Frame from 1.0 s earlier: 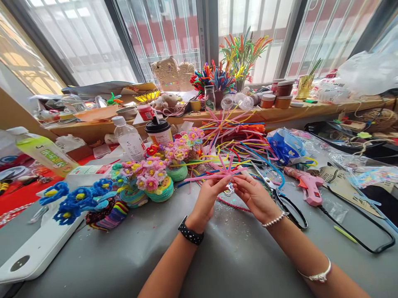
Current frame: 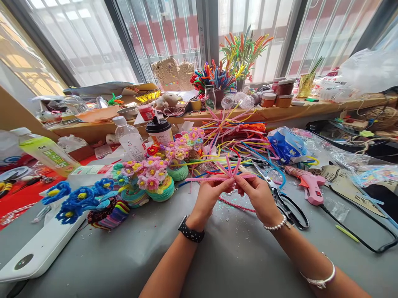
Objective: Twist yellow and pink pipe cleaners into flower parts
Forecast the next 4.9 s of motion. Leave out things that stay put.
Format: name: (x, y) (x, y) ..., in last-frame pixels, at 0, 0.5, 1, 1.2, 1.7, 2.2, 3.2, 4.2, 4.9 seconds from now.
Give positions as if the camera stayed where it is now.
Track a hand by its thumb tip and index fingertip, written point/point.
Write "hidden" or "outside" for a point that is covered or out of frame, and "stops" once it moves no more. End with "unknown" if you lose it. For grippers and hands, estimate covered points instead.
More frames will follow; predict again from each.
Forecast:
pink pipe cleaner flower piece: (233, 176) (231, 178) (226, 175) (226, 175) (225, 177) (224, 177) (228, 177) stops
left hand: (234, 180)/(236, 183) (230, 176)/(230, 182) (224, 173)/(223, 174) (226, 175)/(221, 174) (225, 175)/(213, 172) (222, 173)/(210, 172) (227, 175)/(216, 172) (227, 176)/(217, 173) (228, 176)/(219, 174)
right hand: (237, 177)/(234, 183) (238, 178)/(235, 182) (238, 183)/(236, 179) (238, 183)/(235, 181) (234, 189)/(229, 180) (233, 184)/(230, 182) (237, 177)/(235, 175) (236, 181)/(235, 179) (236, 185)/(230, 183)

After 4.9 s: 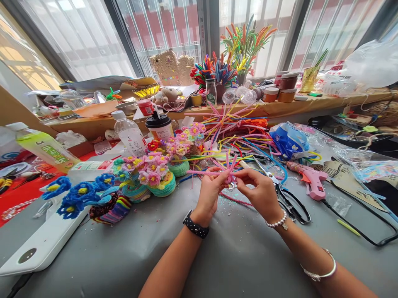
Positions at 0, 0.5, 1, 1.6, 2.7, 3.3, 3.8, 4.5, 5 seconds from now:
pink pipe cleaner flower piece: (229, 174) (228, 174) (228, 170) (234, 169) (238, 178) stops
left hand: (230, 171)/(221, 169) (229, 171)/(221, 169) (227, 169)/(216, 166) (229, 170)/(224, 167) (239, 178)/(243, 180) (240, 180)/(242, 180) (239, 178)/(241, 180) (237, 178)/(242, 177) (236, 178)/(239, 179)
right hand: (238, 181)/(232, 179) (238, 182)/(231, 182) (241, 173)/(238, 176) (241, 170)/(240, 173) (242, 171)/(242, 174) (241, 175)/(241, 178) (244, 171)/(240, 177) (246, 170)/(241, 176) (242, 175)/(246, 183)

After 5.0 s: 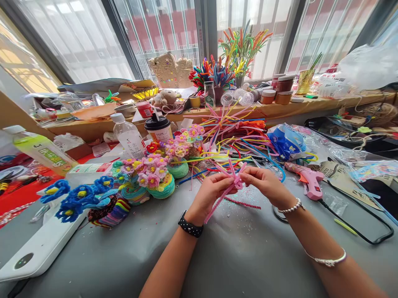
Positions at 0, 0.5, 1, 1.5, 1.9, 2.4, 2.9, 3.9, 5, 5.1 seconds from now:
pink pipe cleaner flower piece: (236, 179) (238, 180) (242, 192) (236, 180) stops
left hand: (235, 179)/(238, 180) (240, 183)/(242, 184) (248, 193)/(238, 184) (238, 181)/(229, 176) (237, 178)/(224, 171) (234, 179)/(227, 173) (235, 177)/(222, 168) (233, 181)/(231, 172) (235, 178)/(221, 168) (235, 178)/(221, 168)
right hand: (241, 176)/(245, 184) (242, 173)/(242, 178) (239, 176)/(238, 182) (242, 178)/(241, 182) (239, 173)/(231, 177) (242, 178)/(236, 176) (241, 177)/(236, 176) (240, 177)/(242, 181) (242, 178)/(237, 175) (242, 178)/(237, 176)

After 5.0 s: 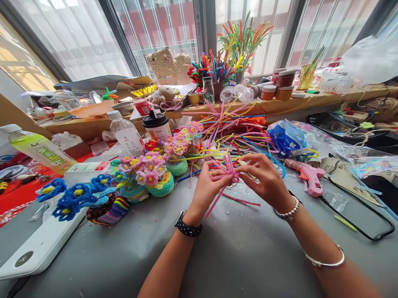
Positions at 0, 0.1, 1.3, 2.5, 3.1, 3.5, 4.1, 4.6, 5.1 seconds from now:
left hand: (234, 175)/(220, 165) (233, 175)/(219, 165) (238, 176)/(223, 168) (233, 173)/(235, 172) (231, 171)/(231, 171) (232, 172)/(230, 173) (237, 177)/(236, 177) (234, 173)/(232, 173) (234, 173)/(233, 175)
right hand: (241, 176)/(236, 172) (241, 176)/(236, 173) (243, 170)/(236, 171) (240, 172)/(238, 176) (239, 175)/(235, 169) (239, 177)/(236, 173) (241, 174)/(238, 178) (241, 173)/(235, 174) (242, 166)/(234, 174)

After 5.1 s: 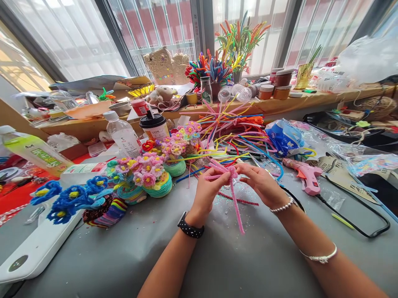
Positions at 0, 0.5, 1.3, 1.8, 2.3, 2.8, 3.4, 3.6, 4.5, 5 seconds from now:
left hand: (231, 173)/(230, 175) (232, 174)/(233, 176) (229, 171)/(231, 170) (232, 174)/(232, 176) (229, 172)/(227, 172) (233, 177)/(231, 175) (231, 172)/(231, 173) (230, 172)/(231, 176) (231, 174)/(230, 189) (229, 171)/(229, 187)
right hand: (240, 166)/(232, 174) (236, 173)/(237, 176) (235, 172)/(232, 174) (237, 171)/(237, 173) (237, 171)/(236, 173) (233, 176)/(230, 173) (233, 172)/(231, 180) (234, 173)/(232, 184) (235, 172)/(239, 191) (237, 169)/(237, 185)

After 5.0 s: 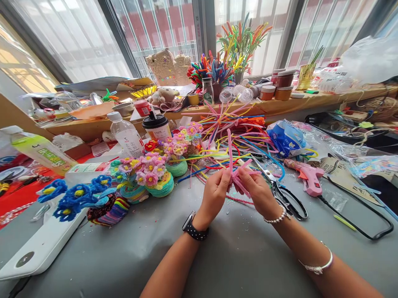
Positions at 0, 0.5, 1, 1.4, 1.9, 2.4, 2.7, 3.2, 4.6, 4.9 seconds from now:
pink pipe cleaner flower piece: (232, 174) (234, 176) (235, 177) (240, 185) (237, 180) (242, 190) (233, 176) (230, 174) stops
left hand: (230, 171)/(230, 187) (237, 177)/(234, 179) (236, 177)/(237, 179) (242, 188)/(239, 191) (239, 182)/(237, 185) (244, 191)/(244, 196) (236, 177)/(235, 183) (233, 173)/(233, 179) (230, 172)/(230, 174) (227, 170)/(228, 173)
right hand: (239, 170)/(238, 186) (238, 172)/(240, 178) (240, 170)/(241, 174) (241, 171)/(243, 177) (244, 167)/(241, 167) (241, 170)/(245, 177) (249, 162)/(243, 168) (245, 166)/(242, 172) (242, 171)/(239, 171) (242, 171)/(239, 171)

